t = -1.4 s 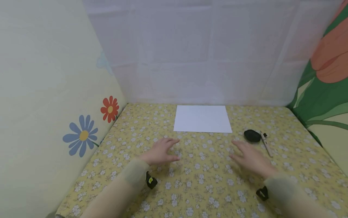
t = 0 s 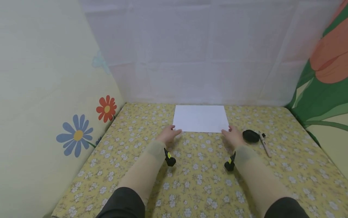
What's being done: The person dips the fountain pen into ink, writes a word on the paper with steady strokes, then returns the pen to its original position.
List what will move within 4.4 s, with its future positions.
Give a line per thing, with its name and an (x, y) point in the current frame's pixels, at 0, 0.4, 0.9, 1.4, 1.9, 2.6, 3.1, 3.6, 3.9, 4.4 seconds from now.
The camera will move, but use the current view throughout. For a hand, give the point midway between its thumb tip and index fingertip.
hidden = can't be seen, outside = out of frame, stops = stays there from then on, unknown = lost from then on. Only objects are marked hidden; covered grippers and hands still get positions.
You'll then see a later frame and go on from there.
white sheet of paper: (201, 119) (200, 119) (200, 119) (201, 118) (200, 119) (199, 126) (199, 130) (199, 137) (200, 140) (202, 144)
left hand: (172, 128) (169, 126) (169, 128) (169, 128) (169, 125) (168, 132) (167, 135) (165, 143) (165, 146) (167, 150)
right hand: (220, 127) (221, 126) (221, 126) (221, 126) (221, 127) (220, 128) (221, 133) (221, 142) (222, 147) (225, 154)

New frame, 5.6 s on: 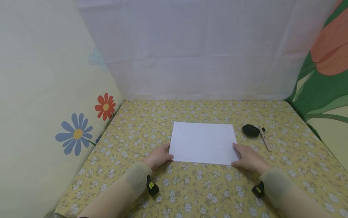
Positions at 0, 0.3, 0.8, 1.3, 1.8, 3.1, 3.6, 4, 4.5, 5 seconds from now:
left hand: (168, 150) (166, 150) (175, 151) (177, 154) (177, 154) unknown
right hand: (226, 154) (226, 154) (226, 155) (225, 155) (231, 150) (260, 137) (259, 139) (259, 140) (259, 139) (256, 136)

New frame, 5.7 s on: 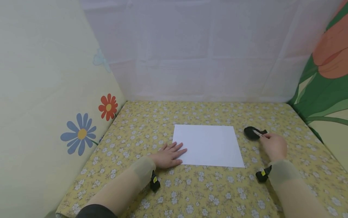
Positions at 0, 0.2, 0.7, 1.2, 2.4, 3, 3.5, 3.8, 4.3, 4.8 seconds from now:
pink fountain pen: (263, 136) (263, 136) (260, 137) (260, 136) (264, 135) (263, 135) (260, 134) (259, 134) (244, 134) (225, 133)
right hand: (255, 138) (255, 138) (254, 139) (253, 140) (254, 132) (251, 129) (246, 130) (247, 130) (234, 129) (213, 130)

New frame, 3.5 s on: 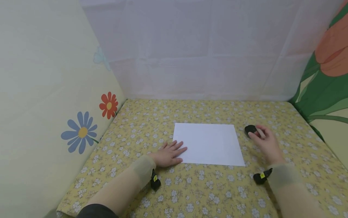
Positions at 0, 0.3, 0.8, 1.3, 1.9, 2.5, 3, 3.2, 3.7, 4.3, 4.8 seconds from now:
pink fountain pen: (261, 133) (259, 133) (244, 133) (226, 132) (215, 132) (211, 135) (209, 136) (208, 137) (209, 137) (211, 137) (214, 137)
right hand: (247, 129) (247, 129) (234, 127) (213, 128) (202, 130) (197, 135) (196, 137) (195, 137) (195, 138) (198, 138) (202, 138)

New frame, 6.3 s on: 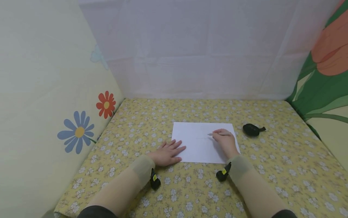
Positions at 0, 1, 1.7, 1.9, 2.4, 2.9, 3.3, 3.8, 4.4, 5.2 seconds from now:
pink fountain pen: (220, 134) (212, 132) (212, 133) (212, 134) (212, 136) (211, 139) (211, 140) (210, 142) (211, 140) (215, 137)
right hand: (206, 133) (199, 132) (199, 133) (199, 134) (199, 137) (199, 140) (198, 142) (197, 143) (197, 141) (201, 137)

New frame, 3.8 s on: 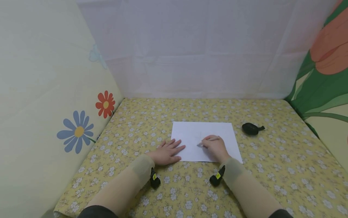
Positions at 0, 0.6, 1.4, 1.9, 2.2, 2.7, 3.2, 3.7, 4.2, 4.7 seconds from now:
pink fountain pen: (209, 141) (210, 139) (214, 136) (213, 137) (213, 137) (212, 137) (213, 137) (214, 138) stops
right hand: (196, 143) (197, 140) (201, 136) (200, 136) (200, 137) (198, 137) (199, 138) (201, 138) (202, 139) (204, 141)

